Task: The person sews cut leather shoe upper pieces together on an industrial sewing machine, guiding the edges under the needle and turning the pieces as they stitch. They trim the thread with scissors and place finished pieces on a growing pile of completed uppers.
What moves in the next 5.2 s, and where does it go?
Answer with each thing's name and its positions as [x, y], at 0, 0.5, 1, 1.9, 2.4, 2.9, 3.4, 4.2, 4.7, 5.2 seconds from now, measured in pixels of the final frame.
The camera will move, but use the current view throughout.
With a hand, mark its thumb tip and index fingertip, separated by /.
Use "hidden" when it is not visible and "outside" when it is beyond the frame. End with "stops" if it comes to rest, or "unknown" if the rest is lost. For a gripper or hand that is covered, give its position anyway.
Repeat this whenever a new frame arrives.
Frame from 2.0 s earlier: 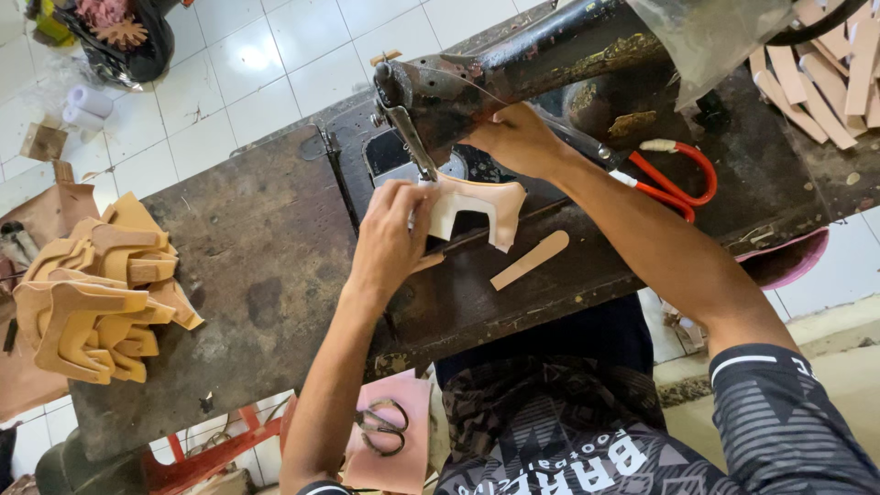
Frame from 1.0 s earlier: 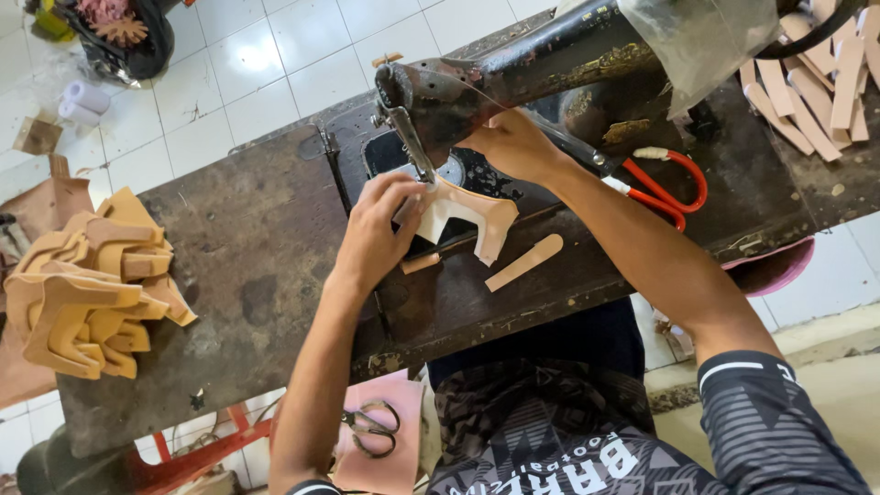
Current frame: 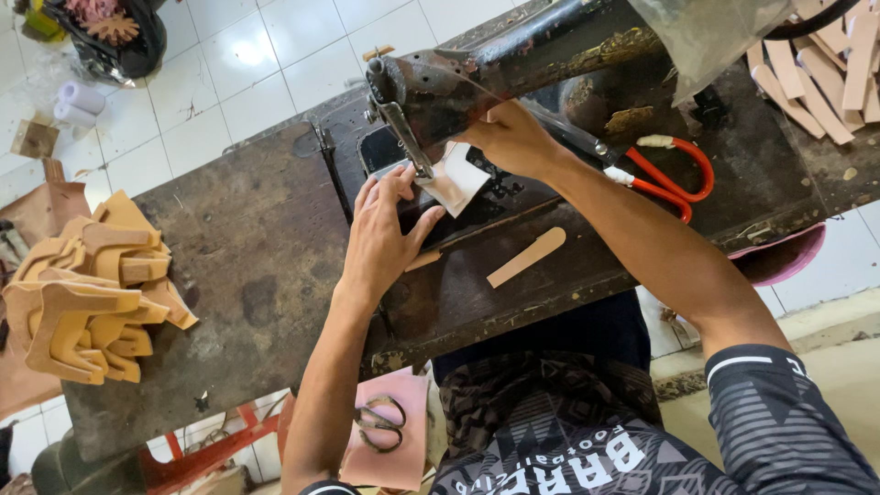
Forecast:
U-shaped beige and white leather upper: [451, 176] [428, 160] [386, 148] [397, 193] [445, 209] [465, 192] [466, 190] [470, 184] [461, 207] [425, 255]
black sewing machine handwheel: [817, 14] [817, 14] [817, 14] [817, 14] [817, 14] [817, 14] [817, 14] [817, 14] outside outside
left hand: [439, 212]/[410, 175] [436, 214]/[410, 203] [412, 193]/[410, 165] [451, 223]/[422, 190] [488, 224]/[456, 195] [421, 196]/[407, 193] [423, 192]/[403, 201] [429, 188]/[410, 197] [417, 209]/[403, 217] [379, 256]/[366, 243]
right hand: [443, 123]/[442, 138] [437, 126]/[430, 125] [438, 128]/[443, 144] [435, 128]/[431, 130] [434, 127]/[422, 118] [428, 127]/[418, 128] [429, 129]/[417, 123] [504, 138]/[493, 120] unknown

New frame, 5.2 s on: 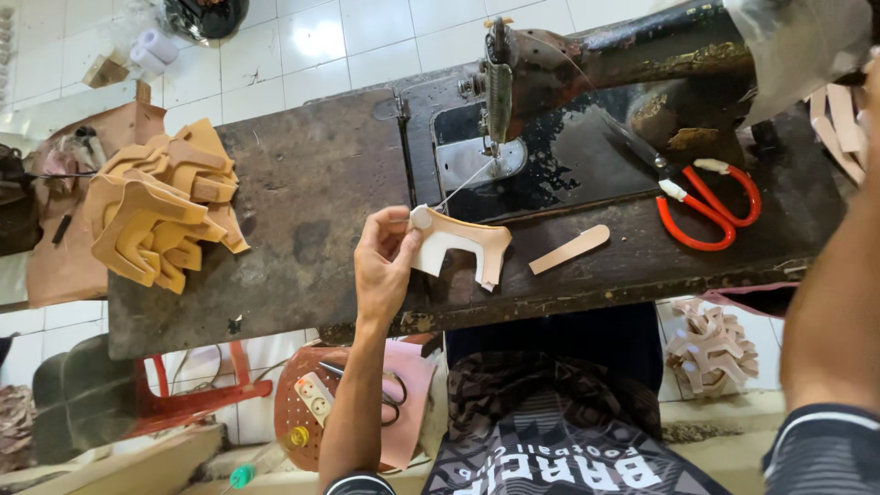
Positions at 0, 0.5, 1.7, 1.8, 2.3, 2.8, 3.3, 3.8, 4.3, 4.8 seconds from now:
U-shaped beige and white leather upper: [459, 242] [445, 180] [437, 174] [436, 174] [436, 174] [428, 164] [423, 160] [420, 160] [425, 141] [423, 142]
narrow beige leather strap: [571, 249] [567, 249] [523, 163] [523, 164] [519, 165] [524, 154] [522, 152] [522, 148] [524, 157] [512, 163]
left hand: [417, 232]/[407, 218] [421, 179]/[400, 145] [491, 213]/[488, 197] [490, 213]/[488, 197] [491, 212]/[486, 196] [479, 206]/[486, 167] [478, 199]/[485, 168] [478, 195]/[484, 169] [475, 187]/[479, 173] [474, 192]/[475, 177]

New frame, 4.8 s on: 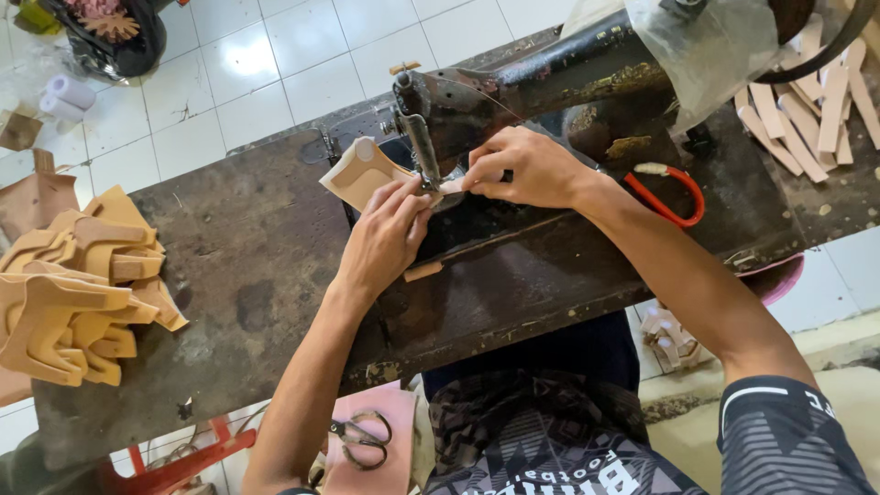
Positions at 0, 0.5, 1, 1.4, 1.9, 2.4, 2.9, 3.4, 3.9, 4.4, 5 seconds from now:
U-shaped beige and white leather upper: [366, 173] [360, 174] [361, 170] [395, 210] [435, 229] [434, 226] [430, 220] [429, 214] [435, 208] [481, 196] [483, 203]
narrow beige leather strap: [459, 184] [453, 177] [453, 174] hidden hidden hidden hidden hidden hidden [393, 201] [419, 192]
left hand: [427, 215]/[426, 201] [424, 208]/[420, 199] [421, 207]/[419, 198] [416, 203]/[403, 197] [425, 223]/[424, 210] [413, 233]/[424, 204] [409, 231]/[416, 197] [412, 225]/[420, 198] [417, 222]/[425, 197] [444, 212]/[439, 207] [414, 191]/[412, 182]
right hand: [475, 193]/[465, 183] [472, 184]/[462, 179] [466, 179]/[455, 172] [441, 133]/[434, 69] [441, 135]/[430, 103] [443, 147]/[437, 143] [442, 148]/[450, 163] [443, 148]/[455, 169] [443, 146]/[458, 164] [445, 134]/[437, 134] [448, 145]/[470, 172]

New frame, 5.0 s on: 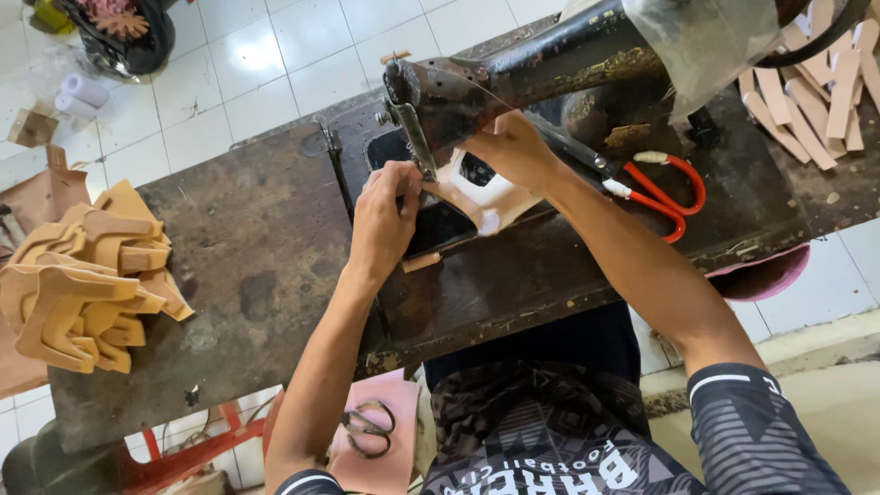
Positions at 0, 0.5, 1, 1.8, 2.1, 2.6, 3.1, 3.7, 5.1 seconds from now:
U-shaped beige and white leather upper: [484, 195] [483, 193] [483, 191] [446, 160] [437, 159] [429, 151] [405, 138] [449, 47] [316, 188]
narrow beige leather strap: [421, 184] [420, 185] [422, 183] [446, 220] [442, 217] [440, 212] [435, 199] [430, 180] [412, 190]
left hand: [416, 184]/[413, 174] [411, 187]/[413, 172] [415, 184]/[413, 175] [431, 200]/[420, 164] [433, 205]/[415, 167] [436, 214]/[415, 170] [435, 215]/[414, 168] [427, 195]/[415, 167] [428, 211]/[416, 186]
right hand: [449, 137]/[471, 164] [445, 137]/[459, 159] [446, 135]/[449, 148] [446, 132]/[438, 135] [454, 146]/[451, 131] [464, 203]/[449, 191] stops

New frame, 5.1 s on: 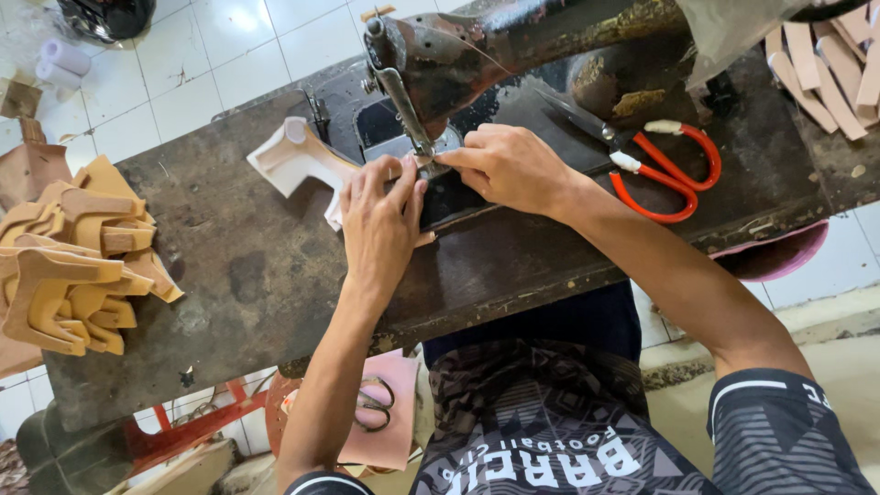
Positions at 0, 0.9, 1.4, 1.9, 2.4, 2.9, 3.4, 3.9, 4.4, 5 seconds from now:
U-shaped beige and white leather upper: [305, 162] [441, 252] [446, 248] [432, 231] [426, 209] [408, 187] [378, 205] [353, 168] [348, 144] [353, 169]
narrow beige leather strap: [407, 164] [430, 173] [432, 174] [430, 169] hidden hidden hidden hidden hidden [393, 109]
left hand: [424, 186]/[412, 159] [443, 203]/[439, 180] [445, 200]/[432, 170] [438, 189]/[413, 152] [426, 168]/[391, 143] [422, 162]/[397, 137] [451, 186]/[411, 161] [433, 182]/[397, 154] [421, 165]/[395, 138] [421, 159]/[395, 138]
right hand: [461, 171]/[444, 160] [459, 168]/[441, 156] [460, 167]/[442, 156] [461, 171]/[441, 156] [464, 173]/[442, 158] [462, 169]/[444, 157] [462, 170]/[443, 156] [459, 171]/[441, 158] [458, 172]/[441, 157] [470, 147]/[466, 136]

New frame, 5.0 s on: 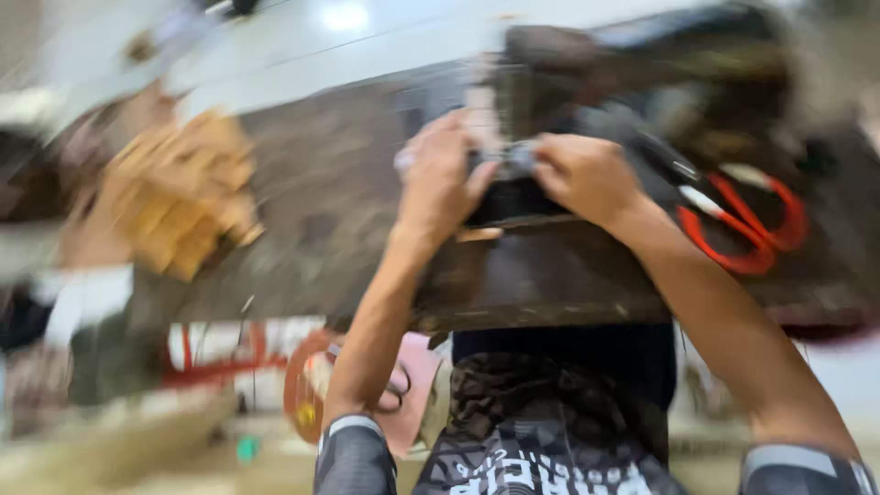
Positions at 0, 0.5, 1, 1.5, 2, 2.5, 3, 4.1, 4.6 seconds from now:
narrow beige leather strap: [483, 110] [482, 79] stops
U-shaped tan leather upper: hidden [176, 190] [410, 180] [565, 200] [556, 184] [501, 219] [490, 220] [538, 192] [544, 204]
left hand: [490, 164]/[471, 140] [192, 168]/[161, 148] [383, 163]/[381, 146] [532, 177]/[531, 165] [488, 175]/[506, 159] [484, 223]/[446, 192] [493, 176]/[498, 184] [520, 208]/[515, 179] [507, 204]/[509, 193]
right hand: [539, 162]/[537, 152] [561, 149]/[556, 139] [537, 184]/[542, 154] [554, 155]/[554, 155] [568, 133]/[541, 146] [535, 185]/[530, 168] [526, 199]/[509, 184] [537, 218]/[532, 193] [539, 178]/[548, 166]

